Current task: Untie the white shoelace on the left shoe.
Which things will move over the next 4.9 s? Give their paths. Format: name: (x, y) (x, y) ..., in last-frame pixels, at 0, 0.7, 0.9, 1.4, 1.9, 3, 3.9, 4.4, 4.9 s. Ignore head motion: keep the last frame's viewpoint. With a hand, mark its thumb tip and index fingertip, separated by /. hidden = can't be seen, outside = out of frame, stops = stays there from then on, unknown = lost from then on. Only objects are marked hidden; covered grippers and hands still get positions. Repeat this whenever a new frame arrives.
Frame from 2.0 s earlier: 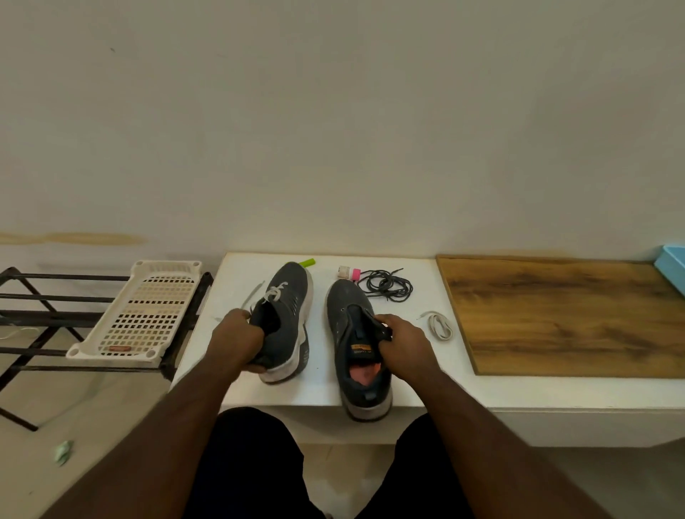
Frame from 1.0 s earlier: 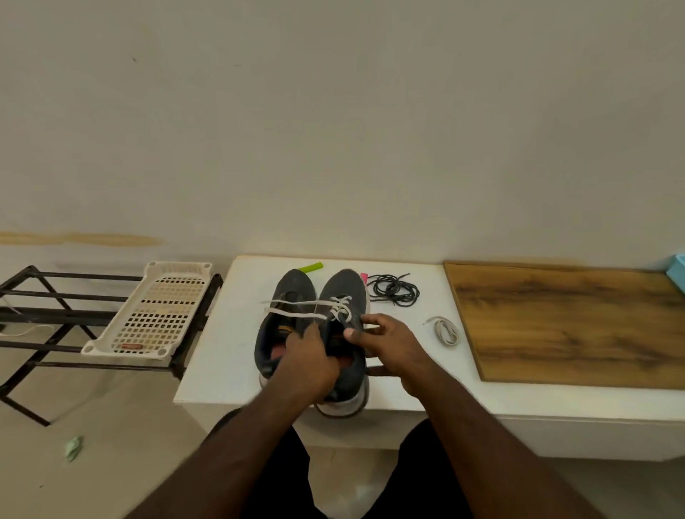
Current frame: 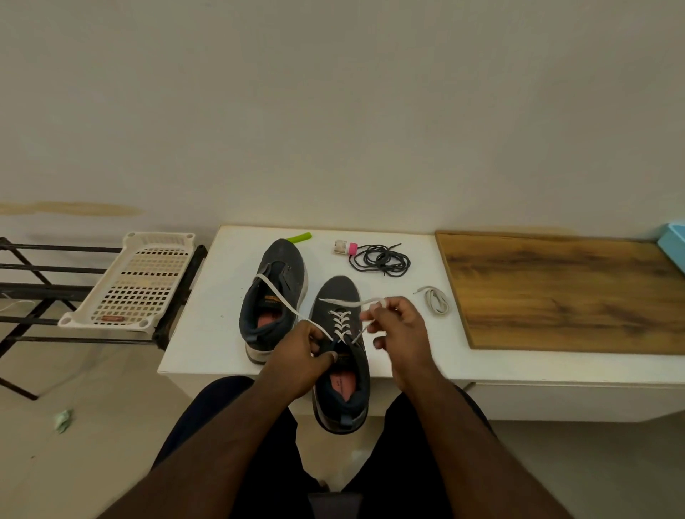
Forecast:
left hand: (335, 353)/(322, 338) (339, 337)/(341, 334) (328, 328)/(330, 324) (334, 333)/(341, 323) (339, 339)/(345, 334) (304, 305)/(309, 310) (335, 349)/(321, 327) (329, 349)/(321, 329) (329, 348)/(320, 330)
right hand: (374, 308)/(372, 310) (346, 352)/(354, 330) (353, 347)/(358, 333) (351, 346)/(356, 332) (347, 345)/(358, 331) (348, 346)/(356, 331) (345, 336)/(341, 335) (360, 321)/(356, 325) (361, 323)/(360, 315)

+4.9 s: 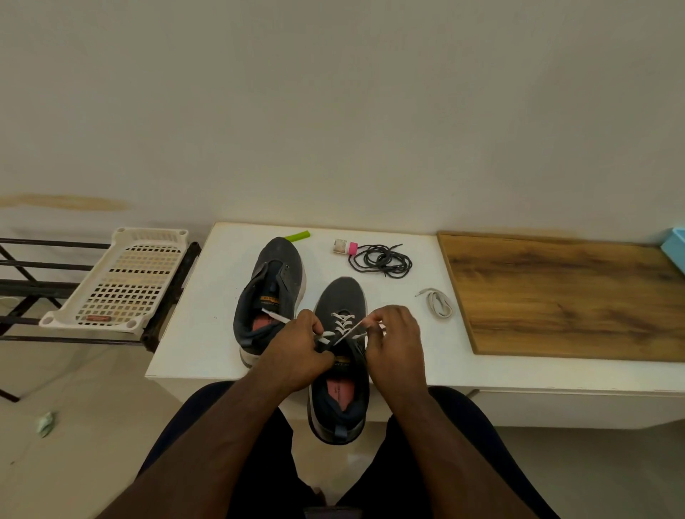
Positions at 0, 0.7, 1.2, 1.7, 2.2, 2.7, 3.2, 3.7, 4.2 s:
left hand: (329, 354)/(320, 334) (329, 355)/(320, 335) (330, 355)/(322, 335) (333, 348)/(339, 317) (344, 337)/(353, 320) (333, 323)/(334, 325) (345, 325)/(344, 326) (347, 327)/(345, 331) (348, 332)/(347, 326)
right hand: (363, 327)/(363, 318) (353, 335)/(350, 331) (365, 323)/(366, 317) (353, 349)/(362, 334) (359, 348)/(368, 337) (357, 346)/(366, 339) (363, 346)/(372, 343) stops

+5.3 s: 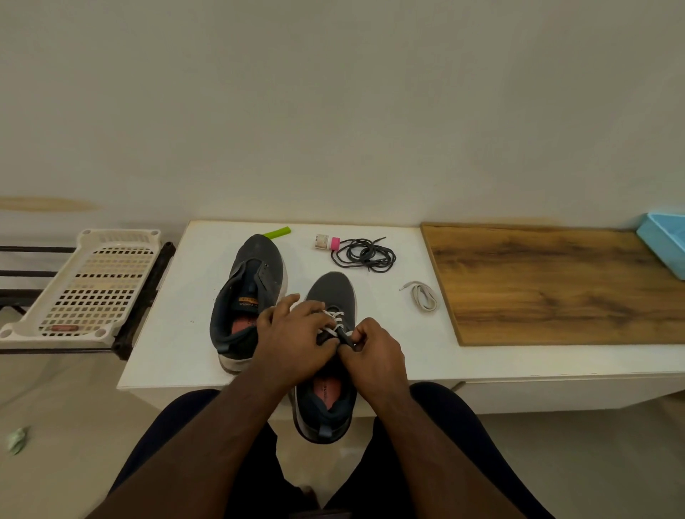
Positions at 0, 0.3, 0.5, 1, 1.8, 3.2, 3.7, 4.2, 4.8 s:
left hand: (334, 337)/(334, 314) (313, 315)/(314, 316) (312, 320)/(313, 303) (297, 306)/(301, 308) (323, 323)/(320, 326) (296, 310)/(303, 314) (327, 349)/(312, 348) (313, 340)/(305, 351) (318, 335)/(312, 347)
right hand: (343, 344)/(352, 343) (343, 345)/(352, 343) (343, 347)/(352, 344) (341, 346)/(351, 343) (344, 346)/(352, 344) (348, 347)/(358, 344) (342, 332)/(335, 324) (361, 317)/(359, 325) (357, 321)/(356, 329)

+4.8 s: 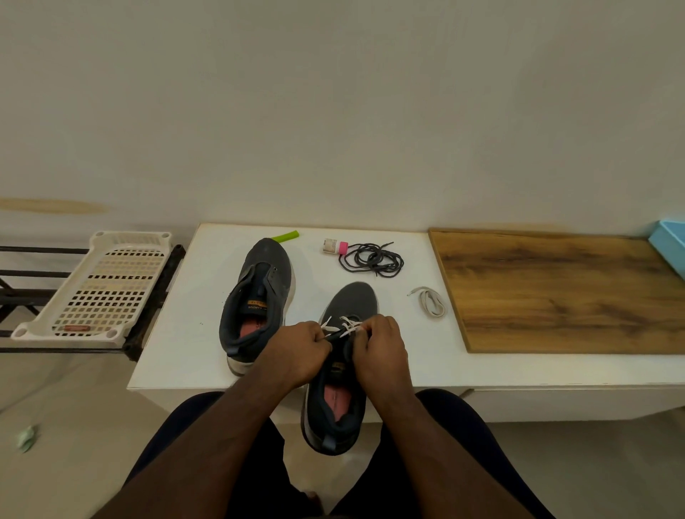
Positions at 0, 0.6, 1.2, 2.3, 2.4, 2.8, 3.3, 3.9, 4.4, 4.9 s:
right hand: (366, 326)/(364, 334) (366, 326)/(363, 332) (381, 332)/(371, 332) (344, 337)/(345, 341) (355, 330)/(355, 341) (341, 337)/(342, 335) (370, 320)/(367, 322) (361, 329)/(357, 334) (379, 327)/(374, 328) (362, 330)/(360, 342)

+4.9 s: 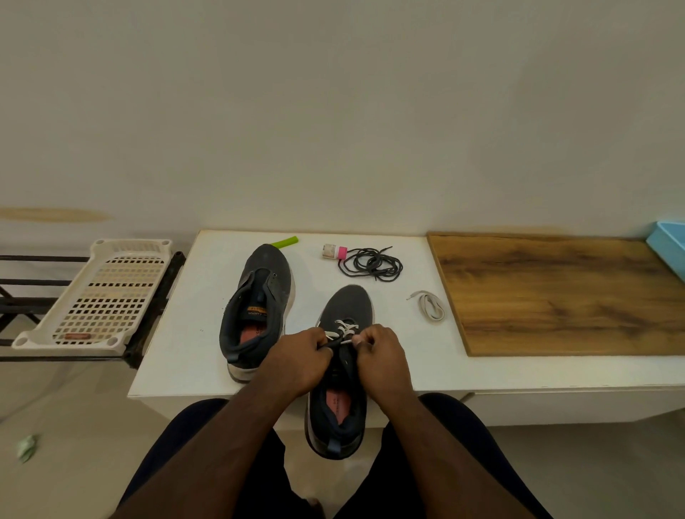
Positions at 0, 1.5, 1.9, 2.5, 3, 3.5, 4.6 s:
left hand: (328, 345)/(325, 352) (338, 350)/(346, 321) (344, 329)/(350, 331) (345, 333)/(344, 336) (349, 335)/(347, 331) (343, 333)/(341, 317) (306, 314)/(308, 312)
right hand: (361, 335)/(359, 347) (359, 349)/(366, 348) stops

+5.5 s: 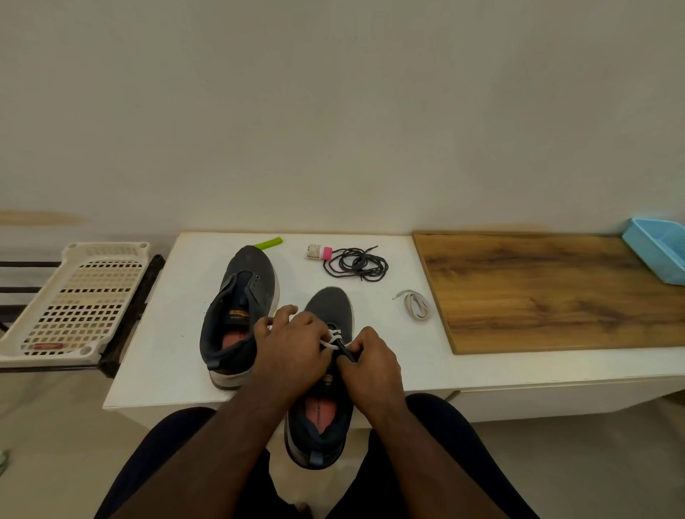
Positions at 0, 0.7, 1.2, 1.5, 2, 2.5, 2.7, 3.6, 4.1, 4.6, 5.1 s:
white shoelace of the sneaker: (333, 339) (333, 338) (335, 338) (326, 338) (317, 336) (316, 335) (314, 333) (317, 336) (319, 336) (321, 335) (328, 335)
left hand: (332, 341)/(328, 331) (323, 333)/(323, 333) (331, 343)/(331, 340) (314, 328)/(311, 327) (289, 316)/(292, 308) (313, 346)/(301, 352) (308, 340)/(299, 351) stops
right hand: (343, 355)/(351, 352) (343, 356)/(351, 353) (343, 356)/(352, 354) (341, 355)/(350, 353) (343, 357)/(351, 353) (331, 339)/(325, 332) (322, 343)/(320, 339) (324, 343)/(322, 333) (327, 344)/(324, 338) (326, 343)/(326, 326) (338, 336)/(335, 325)

